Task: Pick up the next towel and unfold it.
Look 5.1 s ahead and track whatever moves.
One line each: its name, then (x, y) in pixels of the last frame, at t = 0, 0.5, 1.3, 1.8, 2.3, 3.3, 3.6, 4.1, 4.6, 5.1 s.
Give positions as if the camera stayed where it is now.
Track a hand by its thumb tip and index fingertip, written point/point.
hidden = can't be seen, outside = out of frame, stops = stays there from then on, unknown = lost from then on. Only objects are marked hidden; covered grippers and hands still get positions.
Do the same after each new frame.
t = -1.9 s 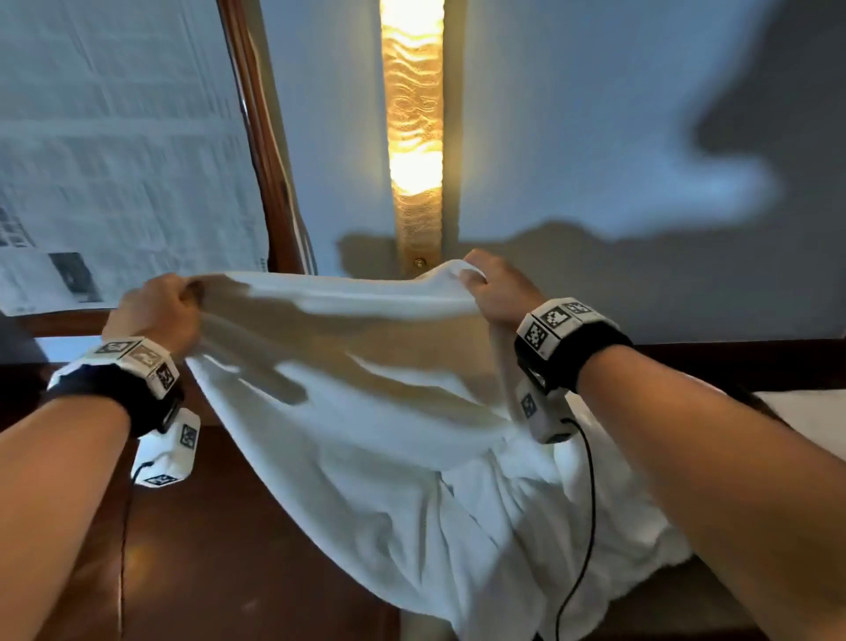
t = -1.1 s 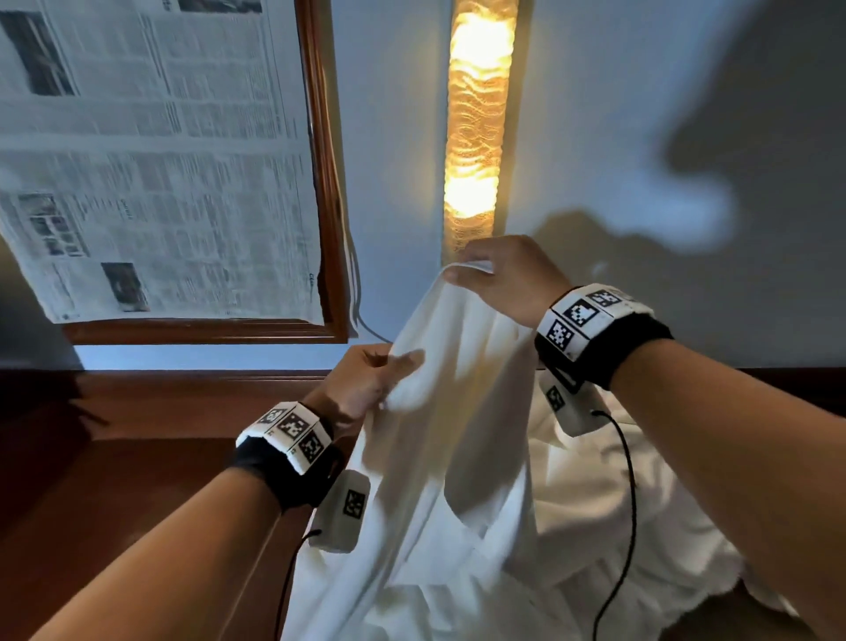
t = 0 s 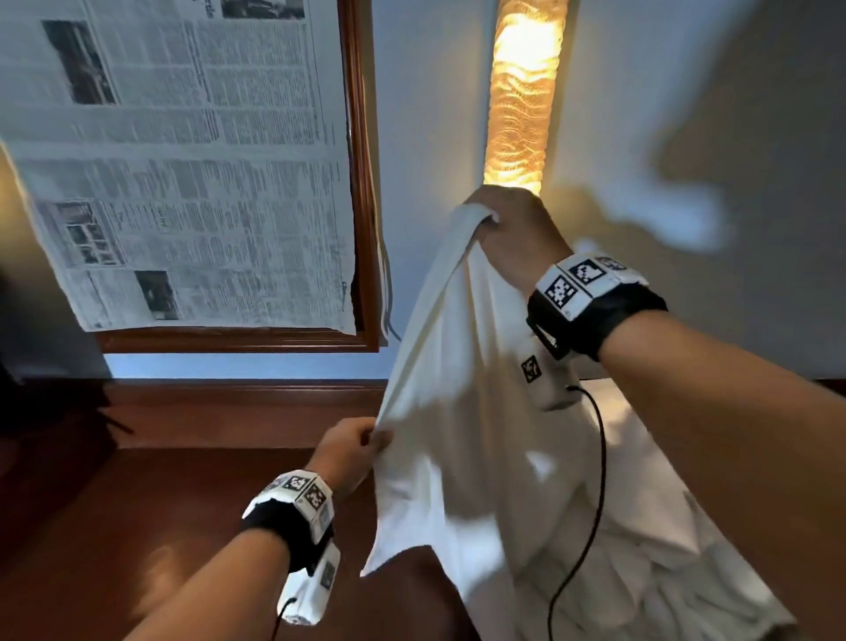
white towel with gold lettering: (469, 443) (336, 577) (343, 540) (344, 499) (288, 519) outside (179, 636) outside outside outside
left hand: (396, 430)/(387, 451) (303, 366)/(305, 379) (216, 511)/(216, 517) (213, 350)/(224, 367) (237, 291)/(251, 292) (201, 529)/(178, 549) (154, 439)/(142, 470) (252, 533)/(256, 457) (254, 475)/(232, 499) (240, 441)/(237, 477)
right hand: (486, 227)/(463, 222) (322, 414)/(334, 399) (403, 305)/(396, 307) (378, 345)/(379, 351) (281, 416)/(302, 390) (228, 521)/(234, 514) (369, 522)/(376, 544) (233, 456)/(247, 446) (355, 493)/(379, 524) (323, 464)/(326, 485)

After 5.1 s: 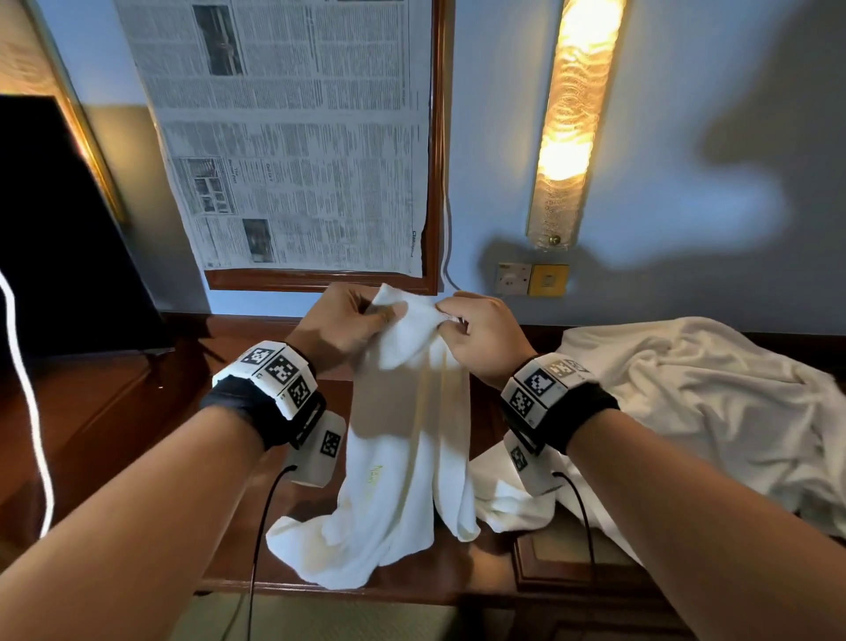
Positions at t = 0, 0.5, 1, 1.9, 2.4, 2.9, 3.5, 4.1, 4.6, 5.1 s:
white towel with gold lettering: (403, 449) (341, 446) (282, 445) (274, 474) (267, 550) (313, 521) (278, 609) (219, 573) (214, 624) (247, 571)
left hand: (403, 303)/(396, 329) (256, 262)/(240, 301) (286, 300)/(286, 336) (236, 325)/(242, 355) (311, 338)/(324, 364) (250, 283)/(247, 348) (271, 348)/(269, 405) (198, 365)/(211, 405) (243, 386)/(251, 422) (233, 373)/(242, 404)
right hand: (450, 326)/(457, 333) (467, 412)/(463, 427) (290, 279)/(313, 309) (434, 455)/(418, 460) (340, 355)/(352, 382) (424, 465)/(426, 483) (315, 354)/(353, 390) (331, 438)/(330, 456) (272, 423)/(280, 414) (406, 483)/(390, 496)

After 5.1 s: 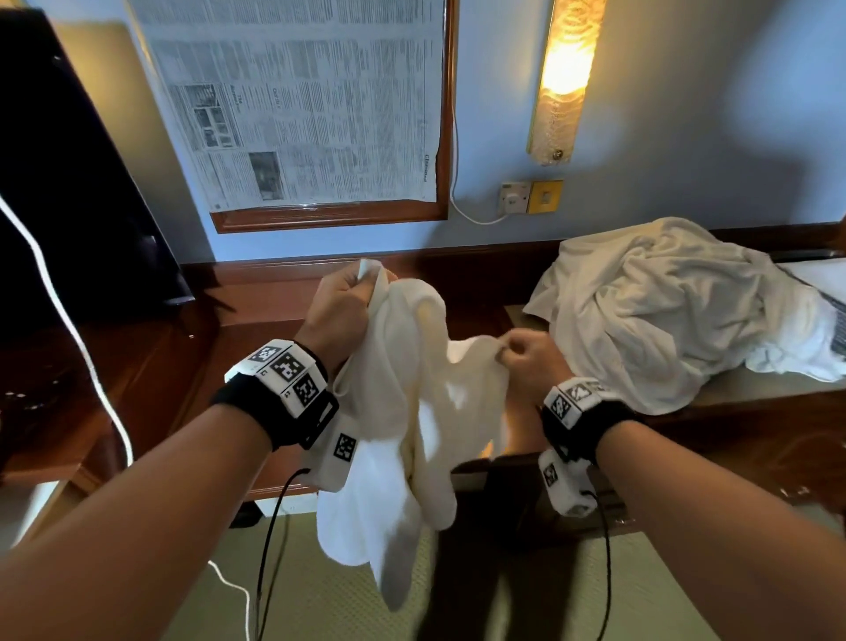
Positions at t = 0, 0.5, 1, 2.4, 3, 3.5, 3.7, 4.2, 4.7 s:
white towel with gold lettering: (407, 423) (424, 412) (423, 400) (409, 328) (440, 375) (470, 392) (472, 389) (449, 381) (463, 381)
left hand: (377, 266)/(397, 288) (421, 277)/(430, 297) (415, 255)/(431, 274) (400, 129)/(400, 136) (432, 195)/(431, 211) (450, 256)/(435, 280) (446, 243)/(434, 266) (456, 228)/(467, 240) (472, 227)/(481, 233)
right hand: (499, 353)/(496, 360) (441, 276)/(451, 289) (505, 346)/(507, 347) (401, 125)/(388, 104) (429, 185)/(442, 200) (431, 234)/(441, 244) (457, 229)/(451, 244) (472, 248)/(465, 255) (466, 264)/(471, 278)

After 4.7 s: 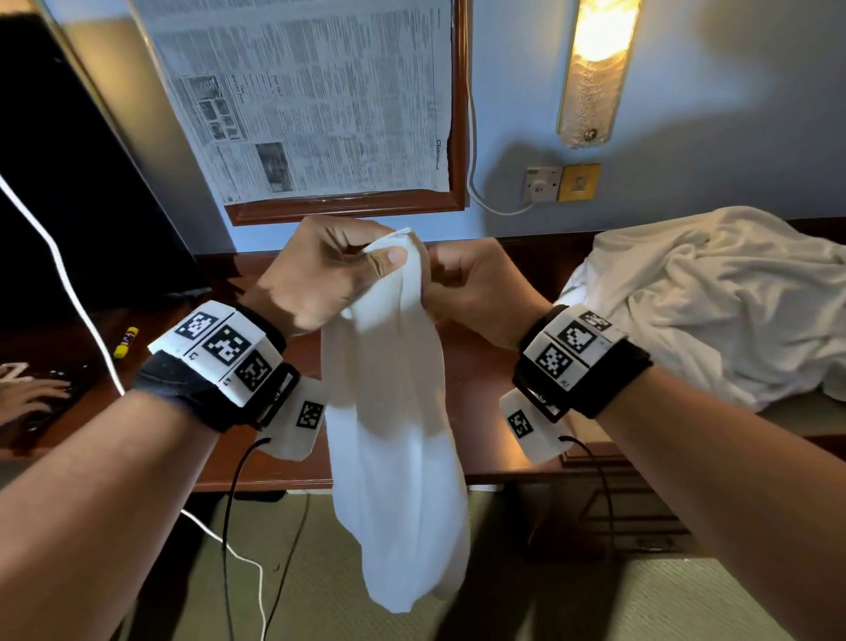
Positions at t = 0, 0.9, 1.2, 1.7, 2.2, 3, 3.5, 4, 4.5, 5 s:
white towel with gold lettering: (394, 423) (395, 429) (379, 450) (357, 452) (362, 436) (327, 469) (362, 450) (470, 395) (520, 378) (524, 383)
left hand: (407, 244)/(420, 250) (328, 252)/(334, 273) (399, 299)/(401, 314) (387, 303)/(395, 308) (322, 284)/(327, 290) (378, 345)/(381, 355) (369, 305)/(363, 323) (438, 353)/(441, 378) (496, 321)/(481, 330) (488, 323)/(486, 307)
right hand: (415, 282)/(425, 297) (541, 409)/(532, 402) (408, 341)/(405, 330) (388, 333)/(394, 348) (480, 512)/(496, 536) (403, 382)/(401, 341) (377, 296)/(389, 305) (492, 153)/(501, 175) (545, 138)/(542, 157) (559, 136)/(558, 156)

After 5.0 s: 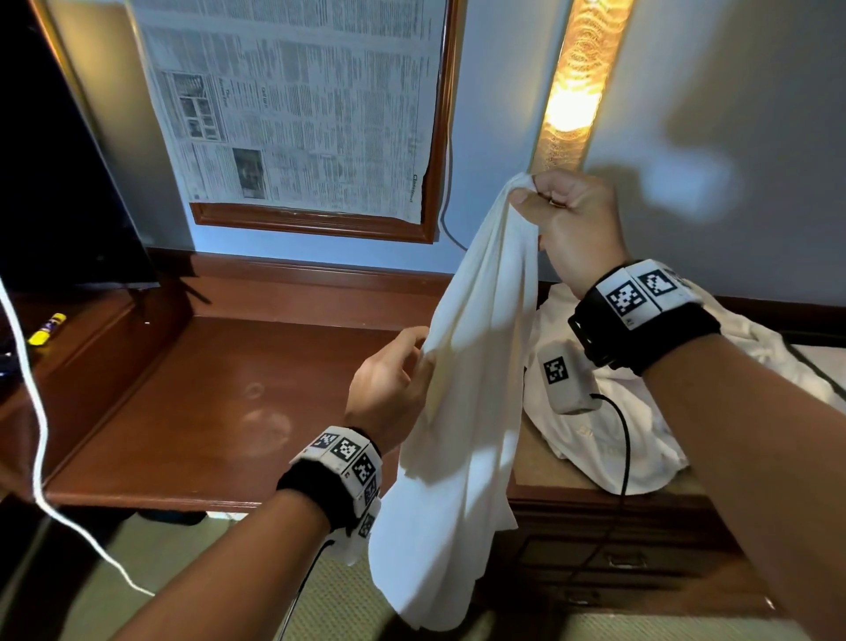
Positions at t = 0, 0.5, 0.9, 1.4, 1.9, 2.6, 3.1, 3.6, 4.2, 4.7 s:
white towel with gold lettering: (460, 416) (454, 423) (466, 431) (487, 436) (474, 422) (364, 488) (320, 428) (337, 404) (352, 460) (346, 484)
left hand: (433, 353)/(434, 337) (426, 341)/(425, 341) (432, 354)/(449, 351) (458, 359)/(451, 374) (412, 371)/(414, 371) (390, 345)/(391, 350) (319, 404)/(330, 407) (327, 430)/(330, 436) (176, 430)/(177, 450) (206, 437)/(175, 449)
right hand: (514, 187)/(513, 206) (505, 199)/(505, 210) (512, 203)/(513, 217) (539, 223)/(551, 241) (558, 228)/(571, 245) (391, 398)/(385, 394) (339, 290)/(327, 288) (349, 267)/(350, 264) (456, 337)/(460, 337) (480, 387)/(482, 378)

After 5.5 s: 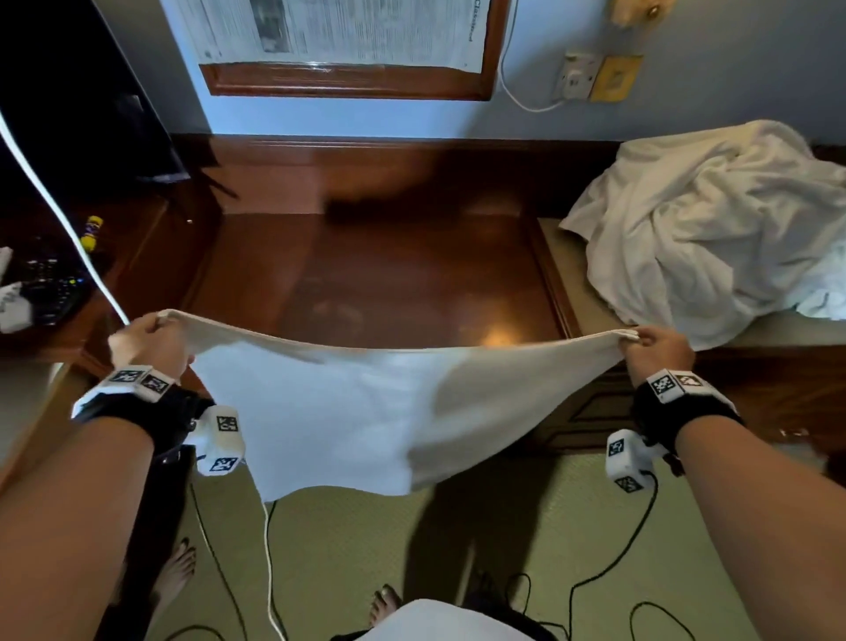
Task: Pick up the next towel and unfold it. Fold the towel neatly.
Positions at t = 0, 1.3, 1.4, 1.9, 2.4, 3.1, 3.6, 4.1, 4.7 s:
white towel with gold lettering: (390, 403) (394, 254) (396, 266) (395, 296) (391, 287) (389, 290) (389, 282) (388, 284) (388, 293)
left hand: (168, 322)/(173, 311) (239, 144)/(236, 145) (291, 174)/(271, 174) (348, 289)/(328, 270) (351, 313)/(334, 291) (354, 303)/(337, 279) (342, 320)/(323, 303) (326, 370)/(314, 354) (304, 408)/(331, 364)
right hand: (623, 347)/(621, 339) (541, 162)/(549, 159) (514, 189)/(532, 189) (473, 284)/(484, 268) (462, 307)/(473, 288) (463, 306)/(477, 288) (462, 328)/(478, 309) (484, 354)/(501, 332) (513, 388)/(480, 368)

